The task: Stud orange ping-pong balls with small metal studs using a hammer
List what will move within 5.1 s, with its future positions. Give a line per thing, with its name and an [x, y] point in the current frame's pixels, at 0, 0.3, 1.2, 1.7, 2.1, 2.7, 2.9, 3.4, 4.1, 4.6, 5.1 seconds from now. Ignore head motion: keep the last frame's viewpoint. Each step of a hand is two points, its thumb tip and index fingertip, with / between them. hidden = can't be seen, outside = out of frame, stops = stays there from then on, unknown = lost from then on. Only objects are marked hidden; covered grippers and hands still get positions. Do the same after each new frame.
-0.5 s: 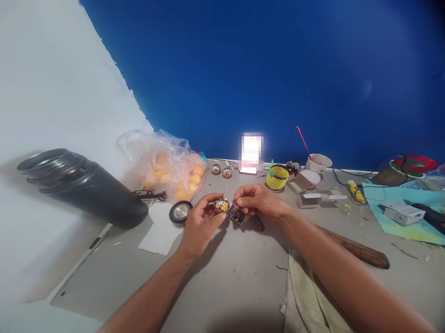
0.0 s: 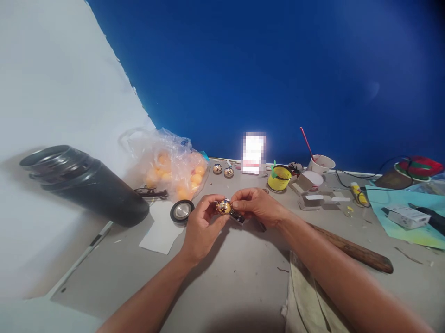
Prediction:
wooden-handled claw hammer: [327, 236] [327, 236] [327, 236] [327, 236] [327, 236] [306, 214] [314, 222] [307, 219] [332, 230] [338, 242] [338, 242]
right hand: [230, 204]/[231, 207] [230, 205]/[231, 208] [228, 208]/[230, 214] [225, 206]/[236, 212] [263, 207]/[271, 203] [267, 188]/[263, 187] [250, 190]/[241, 193] [247, 200]/[240, 204] [283, 214]/[283, 207] [253, 201]/[252, 202] [240, 213]/[238, 214]

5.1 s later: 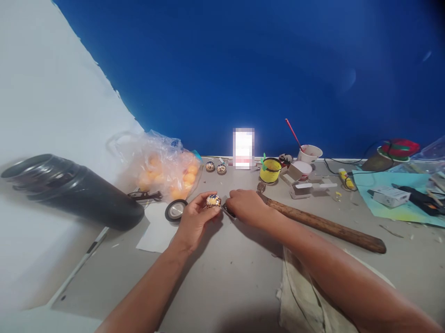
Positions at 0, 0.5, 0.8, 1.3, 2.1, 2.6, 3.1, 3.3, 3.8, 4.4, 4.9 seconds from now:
wooden-handled claw hammer: [317, 223] [317, 223] [317, 223] [317, 223] [317, 223] [317, 223] [317, 223] [317, 223] [317, 223] [298, 208] [277, 203]
left hand: [222, 207]/[217, 194] [222, 208]/[215, 191] [221, 207]/[214, 192] [219, 206]/[211, 190] [219, 208]/[213, 195] [220, 209]/[214, 197] [217, 207]/[210, 200] [214, 207]/[208, 202] [221, 207]/[214, 197] [222, 208]/[214, 194] [223, 209]/[217, 197]
right hand: [233, 207]/[232, 209] [233, 203]/[231, 206] [223, 200]/[227, 204] [228, 181]/[230, 189] [218, 204]/[220, 202] [218, 207]/[220, 204] [214, 208]/[218, 206] [212, 207]/[217, 206] [229, 193]/[240, 196] [260, 191]/[262, 190] [234, 189]/[227, 196]

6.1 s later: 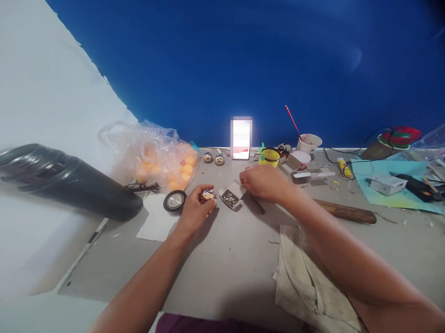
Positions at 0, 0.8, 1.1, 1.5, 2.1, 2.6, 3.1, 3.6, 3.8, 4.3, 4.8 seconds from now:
right hand: [248, 186]/[247, 186] [231, 196]/[230, 198] [231, 197]/[230, 199] [231, 193]/[231, 193] [228, 193]/[226, 196] [222, 180]/[223, 181] [216, 196]/[218, 192] [216, 196]/[219, 194] [217, 196]/[219, 194] [217, 197]/[219, 195] [212, 195]/[216, 195]

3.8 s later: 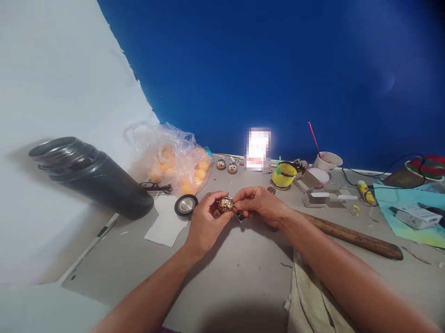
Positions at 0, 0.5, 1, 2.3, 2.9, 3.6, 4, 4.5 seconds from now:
wooden-handled claw hammer: [332, 228] [332, 228] [332, 228] [314, 216] [309, 215] [371, 214] [357, 224] [339, 236]
left hand: [232, 210]/[228, 196] [234, 211]/[229, 197] [230, 207]/[223, 196] [234, 206]/[225, 192] [236, 211]/[232, 194] [219, 194]/[231, 192] [213, 193]/[229, 190] [214, 189]/[223, 192]
right hand: [233, 207]/[234, 205] [233, 208]/[234, 205] [229, 205]/[232, 205] [275, 188]/[271, 190] [253, 196]/[241, 198] [289, 208]/[288, 205] [285, 218]/[281, 207] [249, 199]/[250, 201]

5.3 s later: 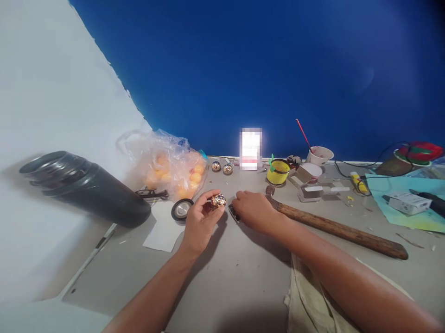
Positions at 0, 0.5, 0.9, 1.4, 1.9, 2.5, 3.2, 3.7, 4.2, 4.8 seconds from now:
left hand: [226, 208]/[221, 193] [228, 207]/[223, 192] [227, 209]/[220, 192] [227, 212]/[220, 194] [223, 210]/[217, 194] [221, 209]/[221, 198] [221, 208]/[221, 199] [221, 208]/[221, 199] [223, 206]/[220, 196] [213, 199]/[218, 189]
right hand: [241, 209]/[238, 209] [239, 207]/[237, 207] [236, 209]/[235, 211] [230, 200]/[232, 202] [232, 200]/[232, 200] [227, 203]/[229, 205] [225, 204]/[228, 206] [220, 206]/[228, 206] [237, 189]/[245, 195] [262, 199]/[264, 200]

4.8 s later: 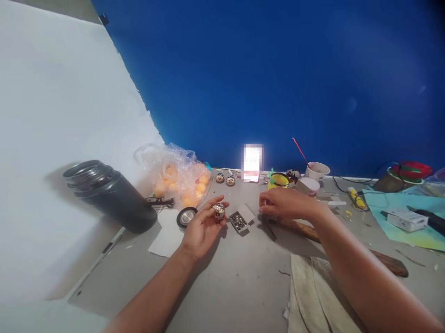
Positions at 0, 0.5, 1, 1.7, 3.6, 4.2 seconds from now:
orange ping-pong ball with metal studs: [218, 212] [220, 210] [221, 210] [223, 209] [229, 213] [228, 215]
wooden-handled claw hammer: [311, 234] [311, 234] [311, 234] [311, 234] hidden [288, 221]
left hand: [216, 207]/[222, 198] [214, 202]/[223, 196] [220, 206]/[223, 199] [228, 214]/[225, 199] [231, 217]/[231, 204] [226, 208]/[231, 211]

